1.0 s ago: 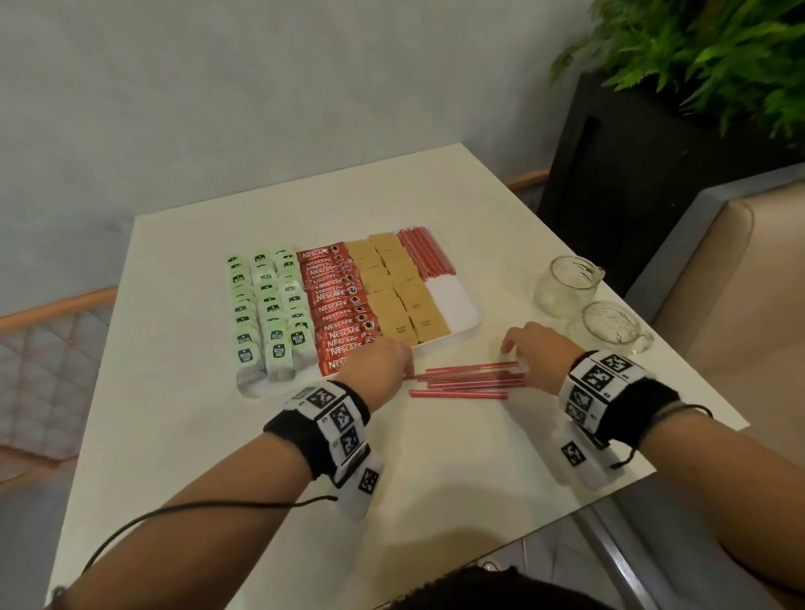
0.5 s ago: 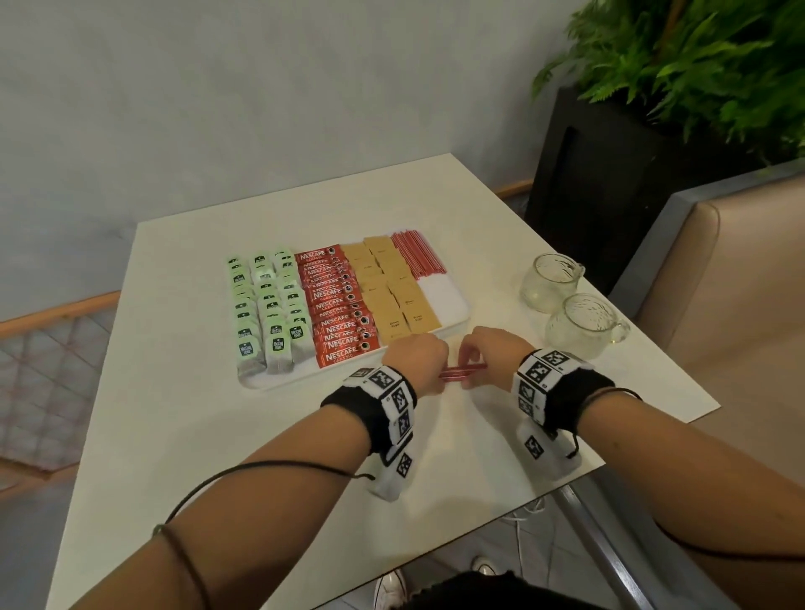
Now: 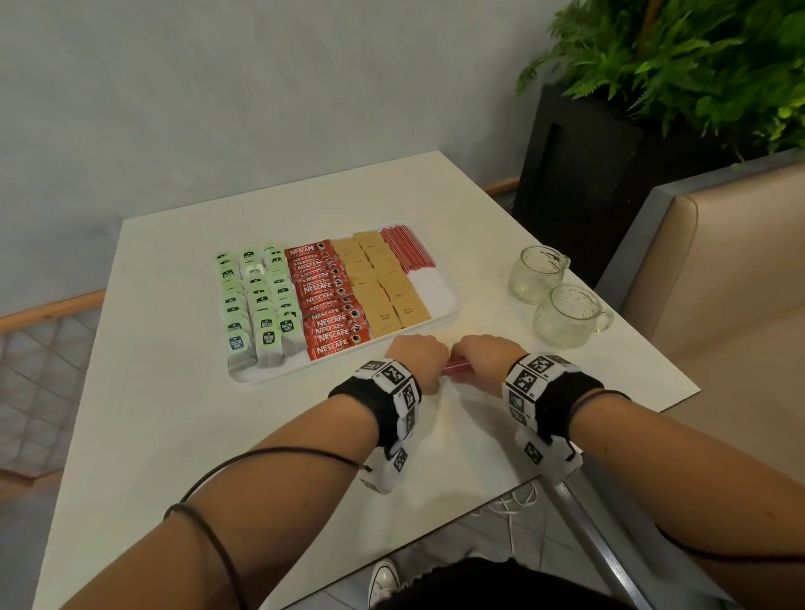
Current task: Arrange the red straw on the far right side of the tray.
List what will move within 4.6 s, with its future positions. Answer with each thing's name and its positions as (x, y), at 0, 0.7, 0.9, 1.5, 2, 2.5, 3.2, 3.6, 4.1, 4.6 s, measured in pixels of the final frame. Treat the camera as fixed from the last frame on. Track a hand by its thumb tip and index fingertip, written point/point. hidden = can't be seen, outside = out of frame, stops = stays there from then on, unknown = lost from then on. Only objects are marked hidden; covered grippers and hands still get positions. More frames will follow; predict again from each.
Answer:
bunch of red straws: (455, 367) (422, 196) (388, 117) (357, 73) (409, 92) (414, 138) (427, 150) (407, 136) (417, 235) (420, 246)
left hand: (434, 372)/(434, 360) (434, 232)/(428, 232) (409, 176)/(419, 190) (394, 105)/(403, 116) (433, 150)/(433, 168) (427, 191)/(407, 198) (446, 197)/(446, 231) (432, 195)/(431, 217) (435, 283)/(411, 248) (435, 294)/(405, 257)
right hand: (450, 373)/(456, 364) (417, 179)/(403, 191) (391, 140)/(412, 71) (374, 190)/(374, 52) (421, 81)/(396, 77) (423, 135)/(446, 181) (429, 139)/(449, 176) (414, 173)/(415, 193) (420, 261)/(431, 275) (429, 258)/(435, 257)

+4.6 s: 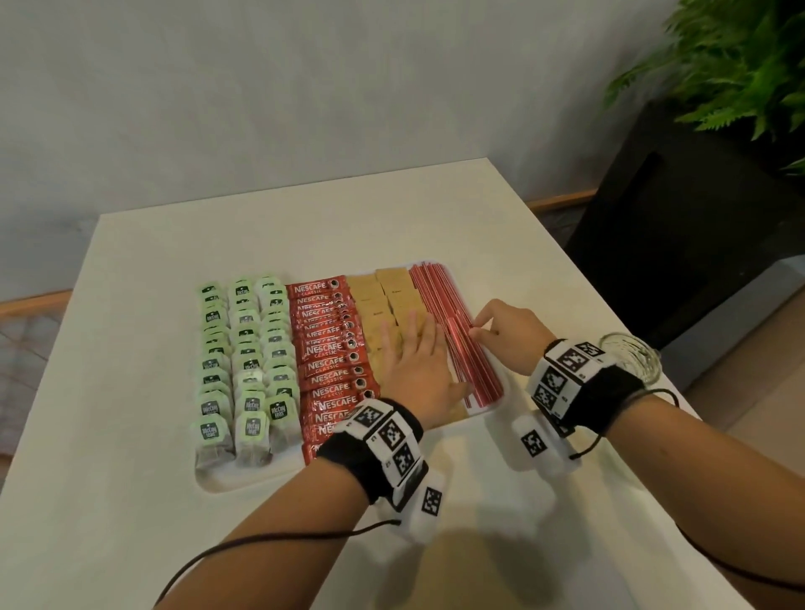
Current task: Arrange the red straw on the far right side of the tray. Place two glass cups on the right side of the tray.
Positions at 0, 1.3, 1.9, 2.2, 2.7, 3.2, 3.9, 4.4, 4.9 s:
bunch of red straws: (475, 361) (477, 362) (432, 333) stops
white tray of sachets and tea bags: (340, 360) (340, 360) (340, 360) (340, 360) (343, 358) (315, 330) stops
glass cup: (656, 460) (656, 460) (656, 460) (656, 460) (656, 460) (656, 460) (662, 460) (610, 443) (517, 369)
glass cup: (628, 362) (628, 362) (628, 362) (628, 362) (628, 362) (628, 362) (628, 362) (618, 372) (573, 342)
left hand: (474, 378)/(438, 317) (485, 389)/(453, 317) (456, 340)/(431, 294) (412, 388)/(345, 308) (298, 485)/(207, 377) (258, 440)/(179, 339) (529, 438)/(508, 366) (647, 500)/(581, 383) (549, 401)/(497, 323)
right hand: (472, 327)/(478, 322) (470, 366)/(462, 318) (465, 331)/(466, 285) (427, 427)/(452, 313) (413, 444)/(449, 313) (373, 410)/(410, 286) (627, 464)/(637, 376) (639, 424)/(655, 379) (566, 357)/(605, 309)

